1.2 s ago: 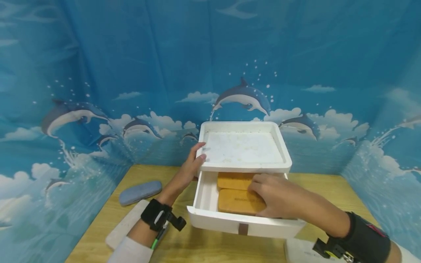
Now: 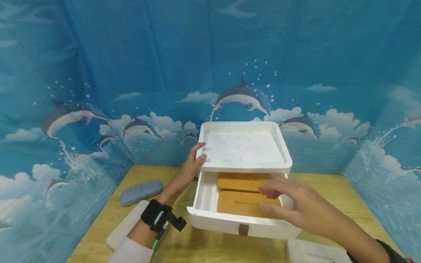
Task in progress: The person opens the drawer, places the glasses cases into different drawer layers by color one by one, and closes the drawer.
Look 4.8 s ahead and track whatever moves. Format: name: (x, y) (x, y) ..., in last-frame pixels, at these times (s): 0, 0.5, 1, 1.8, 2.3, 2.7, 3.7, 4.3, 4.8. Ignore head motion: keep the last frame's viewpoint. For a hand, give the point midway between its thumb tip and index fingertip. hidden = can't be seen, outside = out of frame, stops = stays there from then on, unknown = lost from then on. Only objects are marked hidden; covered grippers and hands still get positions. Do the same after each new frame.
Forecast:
white drawer with brown pull tab: (245, 225) (245, 225) (245, 225) (245, 225) (245, 225) (249, 220) (245, 193) (244, 184) (243, 178)
right hand: (258, 199) (250, 230) (245, 250) (243, 250) (240, 247) (246, 242) (242, 209) (240, 199) (239, 194)

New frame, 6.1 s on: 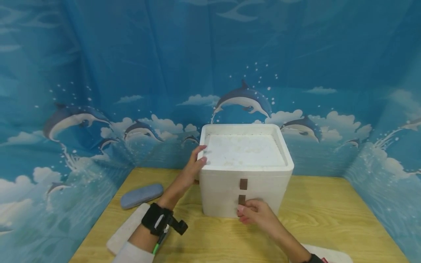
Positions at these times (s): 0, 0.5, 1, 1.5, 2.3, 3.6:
white drawer with brown pull tab: (243, 199) (243, 199) (243, 201) (244, 208) (245, 219) (246, 239)
right hand: (238, 209) (238, 207) (240, 209) (241, 217) (244, 232) (247, 255)

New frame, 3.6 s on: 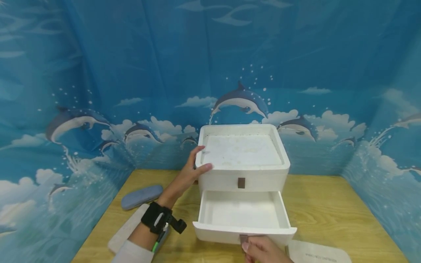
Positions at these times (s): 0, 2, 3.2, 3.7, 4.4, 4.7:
off-white glasses case: (319, 254) (319, 254) hidden hidden (330, 229) (313, 214)
right hand: (245, 252) (294, 254) unknown

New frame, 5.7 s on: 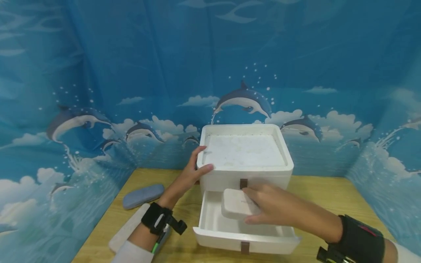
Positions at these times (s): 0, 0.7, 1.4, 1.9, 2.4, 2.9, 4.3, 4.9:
left hand: (207, 155) (207, 155) (207, 156) (207, 155) (207, 155) (207, 156) (205, 155) (184, 174)
right hand: (242, 206) (241, 214) (238, 210) (236, 206) (243, 207) (247, 190) (282, 149) (282, 148)

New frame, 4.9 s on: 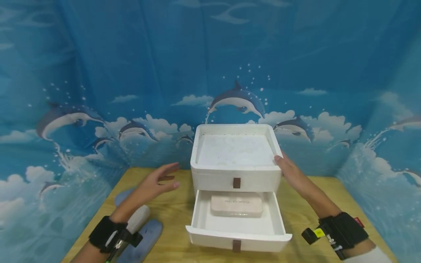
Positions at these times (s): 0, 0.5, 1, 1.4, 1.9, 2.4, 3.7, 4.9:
off-white glasses case: (130, 225) (130, 225) (128, 228) (129, 228) (129, 227) (133, 221) (184, 202) (229, 205)
left hand: (178, 173) (155, 199) (137, 218) (136, 219) (133, 218) (137, 213) (188, 201) (232, 208)

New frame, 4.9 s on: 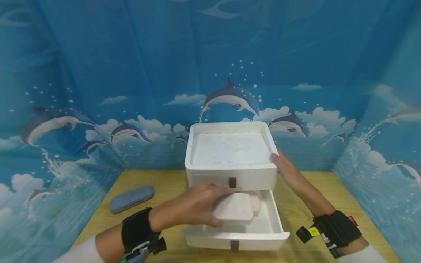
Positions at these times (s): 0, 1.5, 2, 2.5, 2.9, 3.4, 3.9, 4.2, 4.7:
off-white glasses case: (224, 207) (229, 215) (228, 218) (227, 219) stops
left hand: (228, 208) (234, 216) (233, 222) (232, 222) (229, 221) (228, 216) (233, 233) (235, 256) outside

